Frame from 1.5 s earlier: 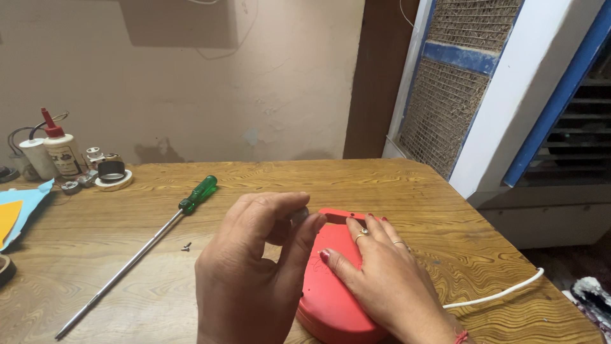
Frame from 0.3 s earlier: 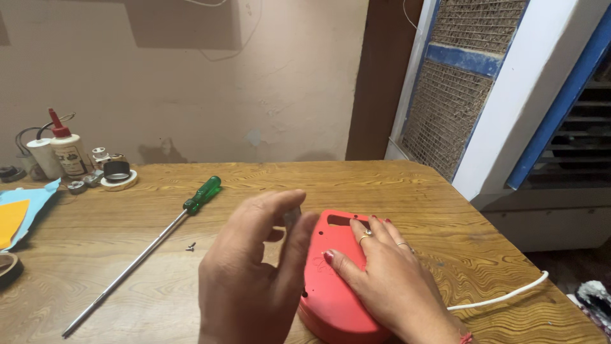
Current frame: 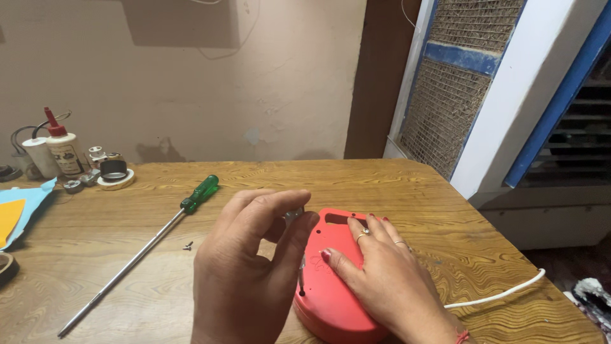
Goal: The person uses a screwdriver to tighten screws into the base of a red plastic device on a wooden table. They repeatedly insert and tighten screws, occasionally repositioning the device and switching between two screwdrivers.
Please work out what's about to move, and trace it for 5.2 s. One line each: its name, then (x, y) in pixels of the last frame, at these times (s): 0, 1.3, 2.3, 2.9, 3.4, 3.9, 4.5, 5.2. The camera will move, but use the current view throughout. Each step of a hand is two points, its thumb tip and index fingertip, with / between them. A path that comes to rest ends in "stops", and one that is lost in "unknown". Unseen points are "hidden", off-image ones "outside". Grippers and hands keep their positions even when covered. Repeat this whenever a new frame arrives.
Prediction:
red plastic extension cord reel: (344, 275) (344, 275) (344, 275) (344, 275) (344, 275) (344, 275) (345, 267) (367, 292)
small clear tester screwdriver: (298, 244) (293, 248) (246, 247) (267, 263) (266, 271) stops
left hand: (310, 222)/(298, 196) (297, 224)/(291, 176) (252, 255)/(243, 241) (258, 299)/(263, 289) (221, 265)/(220, 249) (185, 252)/(191, 251) (183, 250)/(181, 241) (181, 256)/(181, 252)
right hand: (329, 254)/(357, 215) (331, 253)/(356, 214) (330, 253)/(358, 215) (328, 253)/(357, 214) (326, 254)/(358, 218) (335, 253)/(359, 216) (372, 212)/(366, 206) (365, 237)/(369, 241)

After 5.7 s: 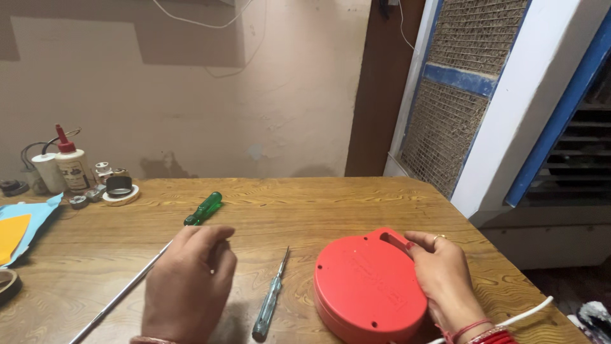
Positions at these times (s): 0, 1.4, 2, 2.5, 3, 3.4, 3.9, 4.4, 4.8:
red plastic extension cord reel: (370, 284) (358, 285) (361, 284) (338, 297) (322, 293) (327, 287) (333, 289) stops
left hand: (231, 245)/(229, 228) (347, 294)/(350, 263) (343, 287)/(344, 258) (308, 271)/(311, 251) (297, 266)/(302, 246) (281, 256)/(281, 235) (278, 275)/(276, 237) (288, 297)/(297, 258) (292, 296)/(303, 263)
right hand: (409, 243)/(405, 236) (401, 244)/(406, 231) (500, 316)/(508, 320) (416, 304)/(412, 304) (336, 294)/(334, 243) (331, 319)/(335, 260) (319, 300)/(346, 262) (317, 304)/(339, 246) (315, 305)/(338, 244)

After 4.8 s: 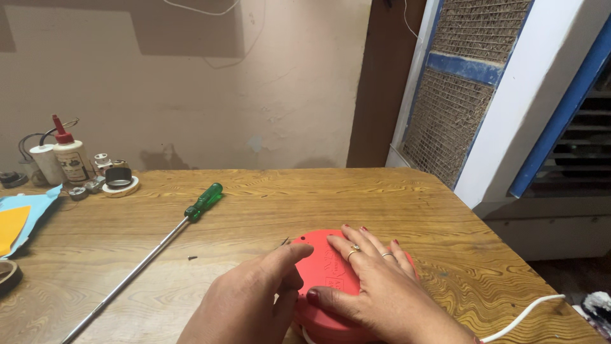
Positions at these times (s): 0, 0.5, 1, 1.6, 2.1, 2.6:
small clear tester screwdriver: (284, 244) (284, 244) (284, 244) (284, 244) (243, 252) (206, 227)
left hand: (291, 286)/(302, 253) (292, 289)/(304, 256) (287, 289)/(303, 254) (229, 261)/(221, 255) (227, 260)/(217, 259) (194, 207)/(189, 197)

